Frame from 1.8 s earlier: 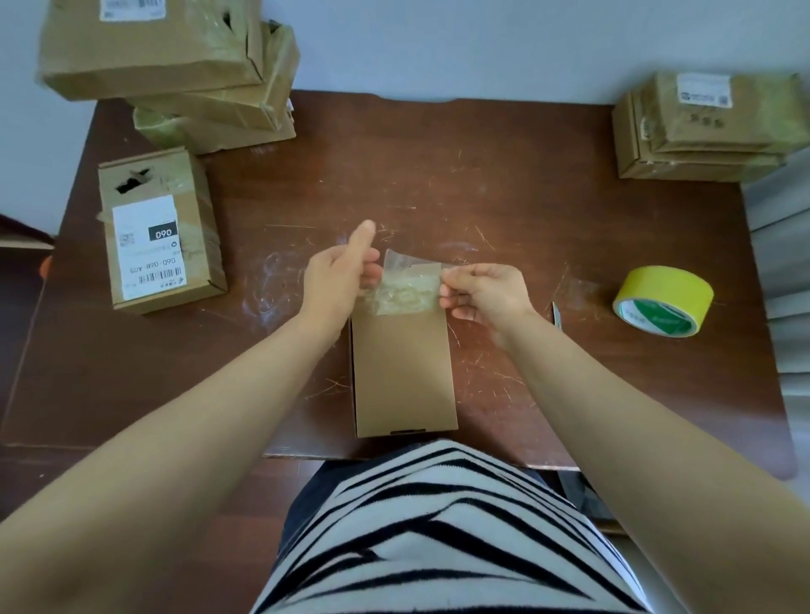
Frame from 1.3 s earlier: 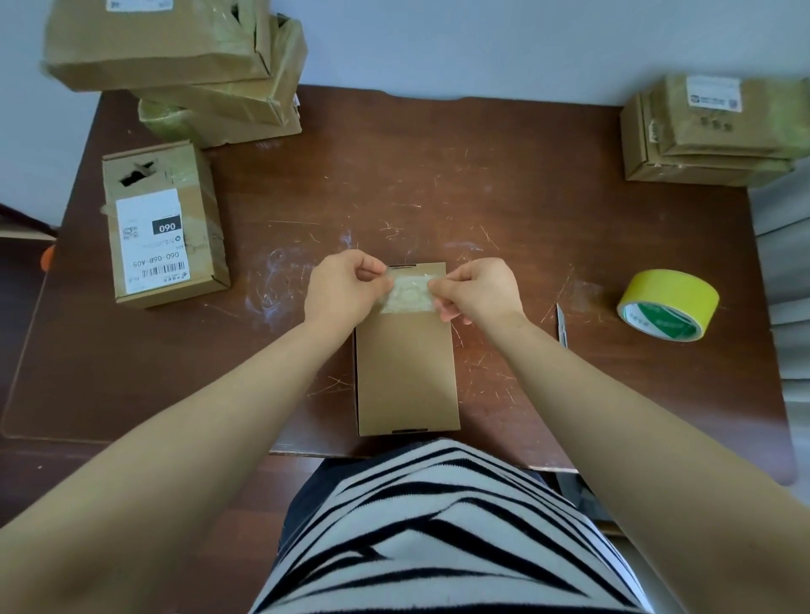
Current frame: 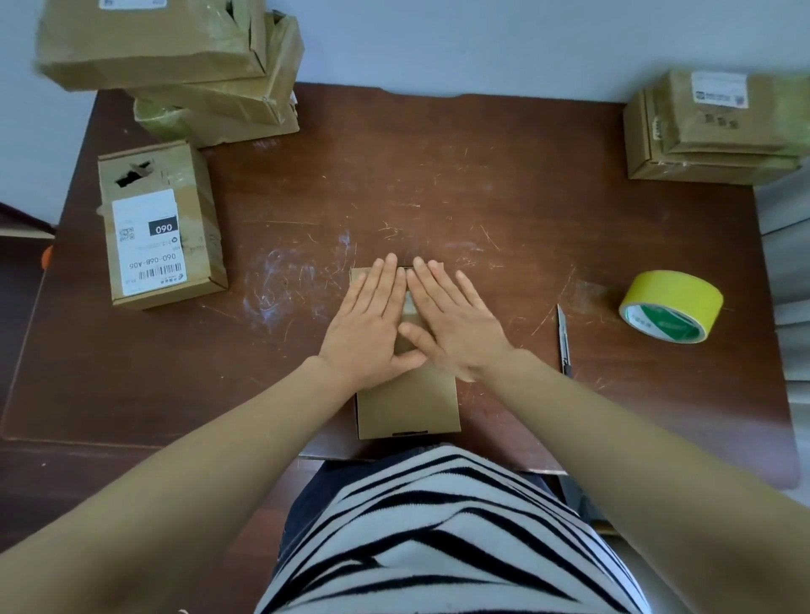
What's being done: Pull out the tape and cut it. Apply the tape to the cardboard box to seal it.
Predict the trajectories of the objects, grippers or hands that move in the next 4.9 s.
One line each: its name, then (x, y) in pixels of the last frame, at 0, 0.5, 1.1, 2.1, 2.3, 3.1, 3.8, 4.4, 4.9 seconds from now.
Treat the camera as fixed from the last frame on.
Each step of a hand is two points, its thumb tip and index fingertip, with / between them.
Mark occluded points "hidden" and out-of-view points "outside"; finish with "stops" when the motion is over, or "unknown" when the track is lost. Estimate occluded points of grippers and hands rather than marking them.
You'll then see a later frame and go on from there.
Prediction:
yellow tape roll: (672, 306) (672, 306) (672, 306) (672, 306) (658, 310) (680, 303) (659, 295) (565, 286) (532, 303)
strip of clear tape: (408, 299) (409, 294) (411, 299) (416, 301) (429, 301) (423, 307) stops
left hand: (431, 342)/(399, 266) (424, 346)/(393, 268) (433, 353)/(405, 275) (468, 361)/(434, 275) (473, 355)/(438, 269) (541, 277)/(504, 232) (497, 261)/(506, 262) (460, 240)/(459, 250) (368, 261)/(368, 267)
right hand: (402, 319)/(409, 265) (414, 319)/(422, 268) (416, 325)/(415, 277) (612, 252)/(605, 229) (602, 264)/(639, 273) (642, 307)/(648, 305) (631, 272)/(629, 275) (499, 240)/(506, 244) (471, 270)/(471, 247)

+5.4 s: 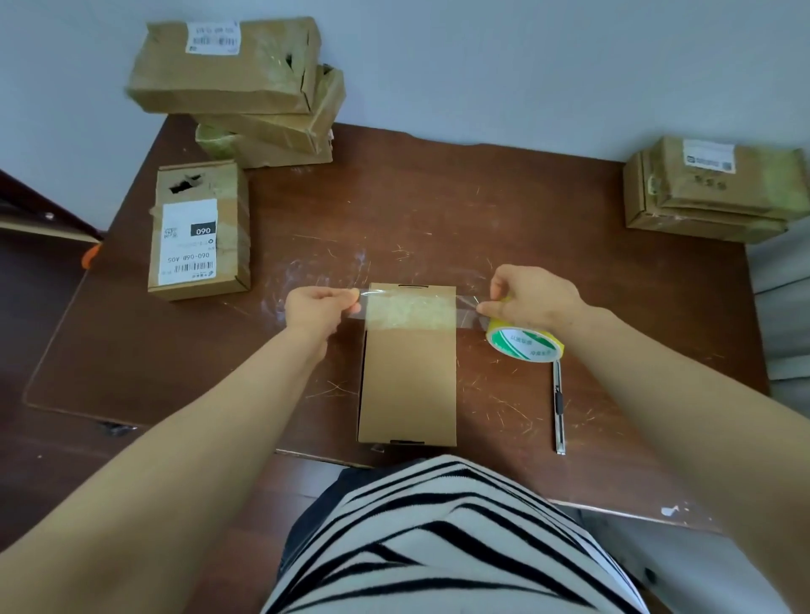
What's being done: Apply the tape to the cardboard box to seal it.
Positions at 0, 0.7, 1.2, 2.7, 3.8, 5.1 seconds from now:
small brown cardboard box: (409, 365) (409, 365) (410, 363) (410, 362) (362, 354) (325, 304)
yellow tape roll: (525, 334) (498, 336) (497, 337) (491, 335) (452, 325) (389, 304)
left hand: (356, 291)/(354, 296) (355, 298)/(359, 302) (353, 310)/(330, 270) (447, 348)/(353, 292) (410, 325)/(379, 262) (356, 299)/(366, 224)
right hand: (480, 299)/(499, 298) (473, 303)/(476, 301) (475, 305)/(476, 300) (476, 310)/(471, 313) (401, 285)/(416, 284) (352, 254)/(388, 227)

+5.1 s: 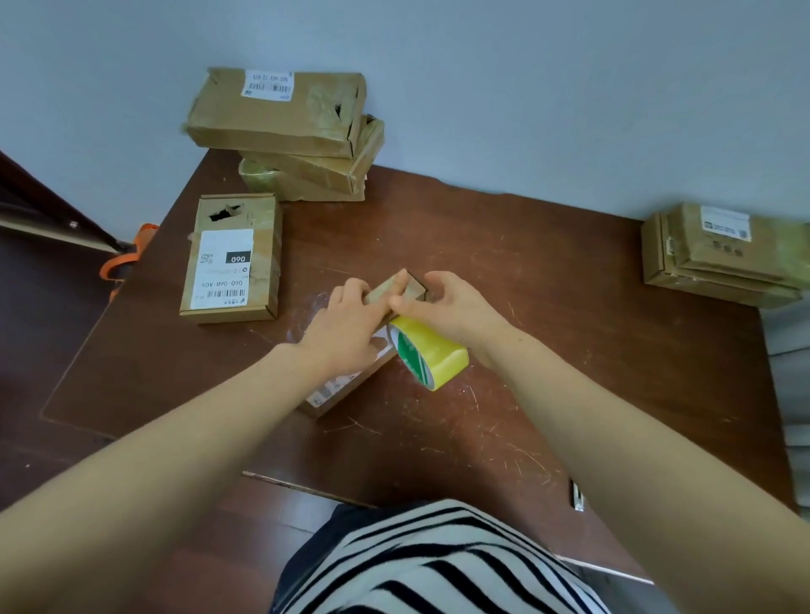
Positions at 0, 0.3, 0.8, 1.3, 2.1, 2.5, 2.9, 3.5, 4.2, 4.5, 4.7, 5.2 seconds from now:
small brown cardboard box: (359, 344) (373, 365) (362, 359) (368, 352) (366, 357) (371, 356) (369, 338) (373, 332) (367, 339) (376, 340) stops
yellow tape roll: (428, 352) (398, 307) (394, 311) (456, 425) (458, 415) (465, 382) (449, 346) (450, 365) (401, 290) (466, 400) (465, 409) (462, 411)
left hand: (385, 338)/(401, 268) (379, 334)/(362, 283) (397, 393)/(363, 299) (398, 397)/(384, 291) (418, 377)/(428, 326) (417, 376)/(428, 307) (408, 342)/(405, 288) (418, 341)/(433, 284) (402, 379)/(368, 285) (404, 384)/(378, 288) (404, 383)/(383, 285) (402, 371)/(429, 348)
right hand: (390, 297)/(421, 272) (380, 291)/(396, 257) (376, 301)/(372, 249) (423, 374)/(425, 391) (425, 377)/(428, 379) (429, 346)/(419, 339) (423, 306)/(425, 285) (424, 328)/(447, 321) (390, 283)/(385, 248) (439, 354)/(437, 364) (438, 359)/(440, 376) (431, 363)/(433, 376)

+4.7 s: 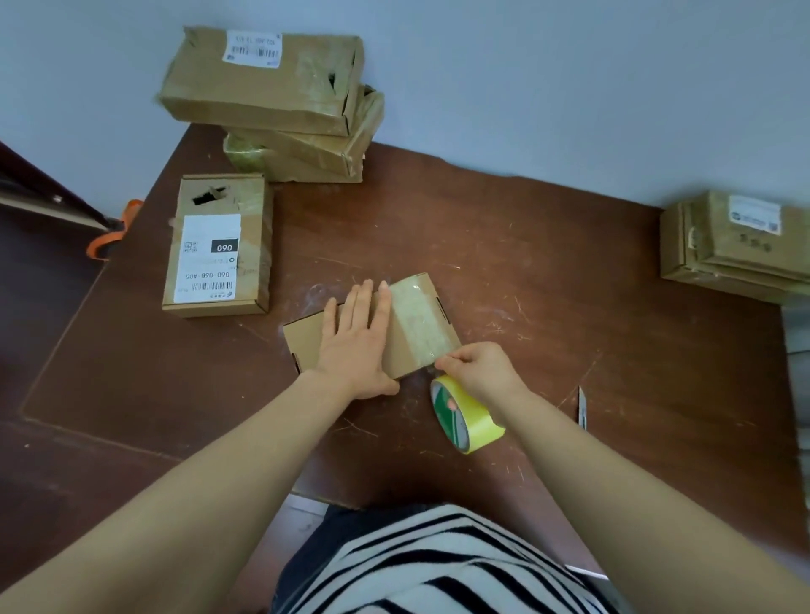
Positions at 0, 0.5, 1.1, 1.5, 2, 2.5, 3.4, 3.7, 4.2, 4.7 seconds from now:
small brown cardboard box: (372, 334) (371, 335) (378, 301) stops
yellow tape roll: (467, 413) (463, 415) (437, 395) (437, 392) (438, 392) (430, 409) (428, 404) (426, 403) (422, 410) (375, 398)
silver utility knife: (582, 411) (582, 411) (582, 411) (578, 445) (436, 296) (424, 293) (509, 355) (533, 372) hidden hidden
left hand: (402, 383)/(381, 278) (400, 370)/(429, 346) (441, 344)/(436, 360) (437, 354)/(441, 359) (438, 350)/(451, 355) (429, 359)/(446, 369) (424, 367)/(442, 367) (424, 366)/(441, 369) (427, 369)/(443, 373) (381, 349)/(400, 365)
right hand: (439, 359)/(441, 377) (432, 364)/(434, 377) (488, 352)/(497, 338) (573, 439)/(591, 419) (425, 298)/(411, 300) (420, 296)/(426, 318) (479, 345)/(470, 361) (532, 369)/(520, 358) (411, 330)/(399, 288) (402, 350)/(398, 292)

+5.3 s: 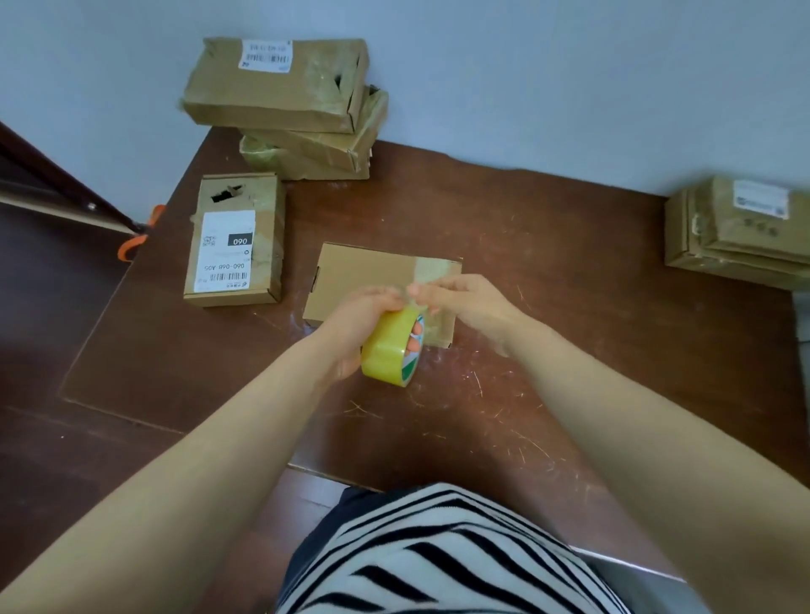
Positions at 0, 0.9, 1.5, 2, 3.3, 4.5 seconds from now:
small brown cardboard box: (382, 294) (382, 294) (382, 294) (382, 294) (383, 295) (432, 256)
yellow tape roll: (394, 346) (426, 291) (427, 298) (428, 293) (447, 207) (449, 206)
left hand: (407, 306)/(408, 302) (430, 229)/(435, 244) (424, 243)/(441, 254) (430, 262)/(421, 214) (423, 345)/(404, 247) (366, 168)/(356, 187)
right hand: (404, 296)/(410, 306) (448, 244)/(443, 243) (439, 253)/(440, 242) (443, 246)/(441, 252) (453, 229)/(440, 211) (517, 245)/(512, 257)

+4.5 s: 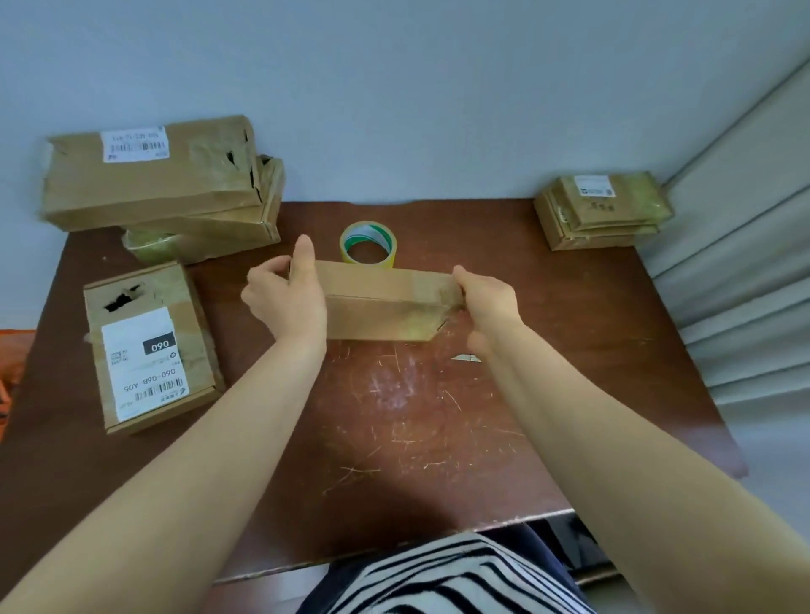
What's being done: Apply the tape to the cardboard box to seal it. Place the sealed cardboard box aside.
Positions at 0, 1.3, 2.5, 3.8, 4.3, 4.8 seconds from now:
small brown cardboard box: (383, 301) (603, 218) (595, 190) stops
cardboard box with torn hole and 060 label: (152, 346) (152, 346) (152, 346) (181, 345) (304, 356) (323, 352)
left hand: (298, 238)/(290, 258) (598, 226)/(611, 203) (605, 212)/(570, 195) (155, 403)/(117, 412) (285, 397)/(290, 389) (266, 407)/(233, 333)
right hand: (453, 271)/(452, 282) (692, 228)/(687, 215) (709, 192)/(715, 186) (212, 361)/(216, 342) (352, 322)/(334, 297) (261, 366)/(244, 352)

